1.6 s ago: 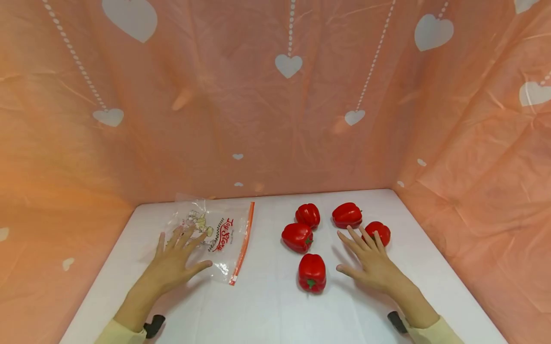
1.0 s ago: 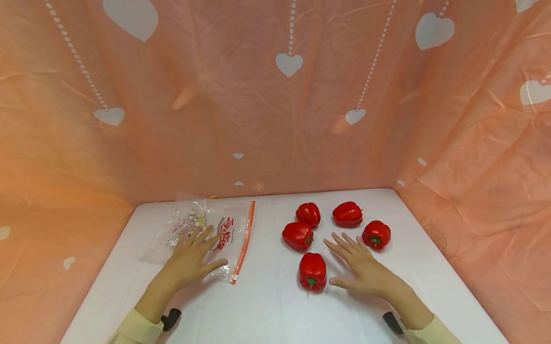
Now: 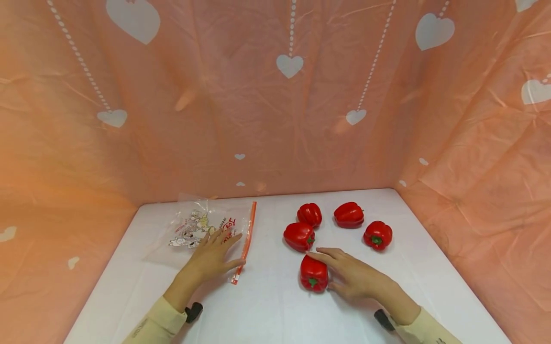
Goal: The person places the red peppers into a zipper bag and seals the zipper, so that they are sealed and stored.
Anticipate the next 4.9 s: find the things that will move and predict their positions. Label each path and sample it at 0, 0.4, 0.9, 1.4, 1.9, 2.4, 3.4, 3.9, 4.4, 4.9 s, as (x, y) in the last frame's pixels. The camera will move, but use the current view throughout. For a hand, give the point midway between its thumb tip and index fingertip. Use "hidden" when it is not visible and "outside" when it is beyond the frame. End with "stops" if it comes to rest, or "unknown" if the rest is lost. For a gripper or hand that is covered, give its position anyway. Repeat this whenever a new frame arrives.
red bell pepper: (314, 273) (313, 273) (309, 275) (307, 274) (305, 274) (299, 273) (285, 258) (276, 251) (271, 243) (265, 238)
right hand: (315, 273) (313, 273) (313, 272) (315, 273) (313, 276) (306, 274) (292, 261) (284, 255) (278, 248) (272, 243)

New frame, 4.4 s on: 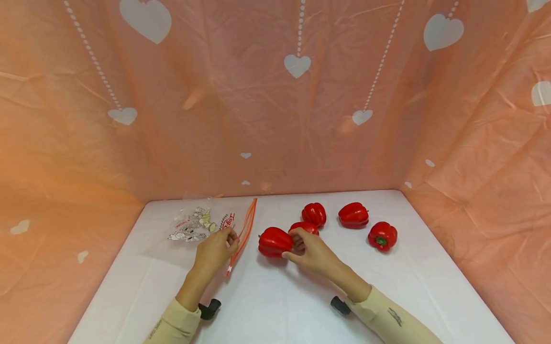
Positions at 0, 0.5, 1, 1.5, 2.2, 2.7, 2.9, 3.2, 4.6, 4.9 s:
red bell pepper: (275, 242) (270, 236) (267, 232) (262, 225) (256, 225) (254, 226) (253, 226) (249, 226) (240, 224) (233, 223)
left hand: (234, 243) (234, 241) (233, 236) (233, 235) (230, 230) (230, 228) (230, 228) (229, 227) (226, 220) (226, 220)
right hand: (283, 247) (276, 241) (274, 237) (268, 230) (262, 229) (260, 230) (259, 230) (256, 229) (247, 225) (244, 228)

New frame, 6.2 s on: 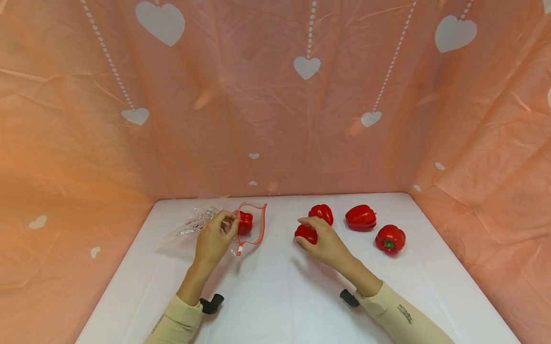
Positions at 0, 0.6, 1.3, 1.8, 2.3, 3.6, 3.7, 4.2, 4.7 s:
red bell pepper: (309, 236) (309, 236) (309, 236) (310, 237) (310, 237) (286, 233) (283, 232) (271, 230) (266, 230)
right hand: (294, 231) (309, 234) (315, 238) (316, 239) (315, 240) (291, 236) (288, 235) (277, 233) (271, 232)

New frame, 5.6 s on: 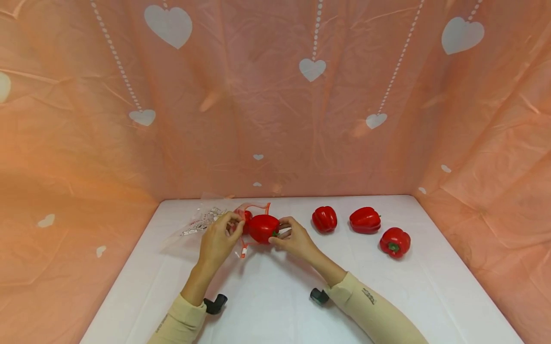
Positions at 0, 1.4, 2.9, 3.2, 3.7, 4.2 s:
red bell pepper: (263, 228) (255, 223) (245, 225) stops
right hand: (271, 232) (259, 226) (251, 227) (254, 227) (261, 229) (279, 227)

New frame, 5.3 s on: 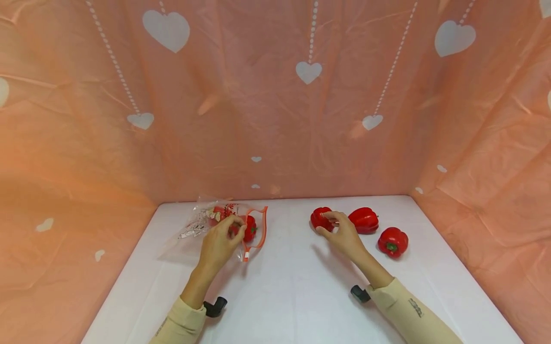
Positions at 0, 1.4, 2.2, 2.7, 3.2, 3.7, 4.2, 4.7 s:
red bell pepper: (322, 220) (323, 220) (319, 222) (314, 226) (301, 229) (292, 231) (279, 236) (267, 237)
right hand: (318, 222) (324, 222) (322, 226) (317, 228) (306, 231) (296, 232) (285, 237) (275, 239)

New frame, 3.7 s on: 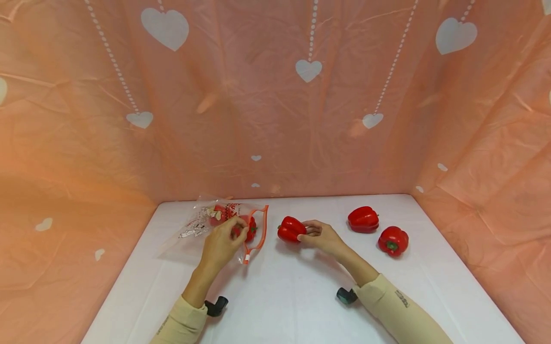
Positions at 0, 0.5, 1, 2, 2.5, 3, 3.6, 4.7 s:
red bell pepper: (292, 230) (279, 235) (267, 236) (257, 241) (253, 243) (251, 245) (250, 245) (244, 246)
right hand: (296, 231) (285, 236) (275, 238) (263, 241) (257, 242) (257, 245) (253, 245) (245, 242)

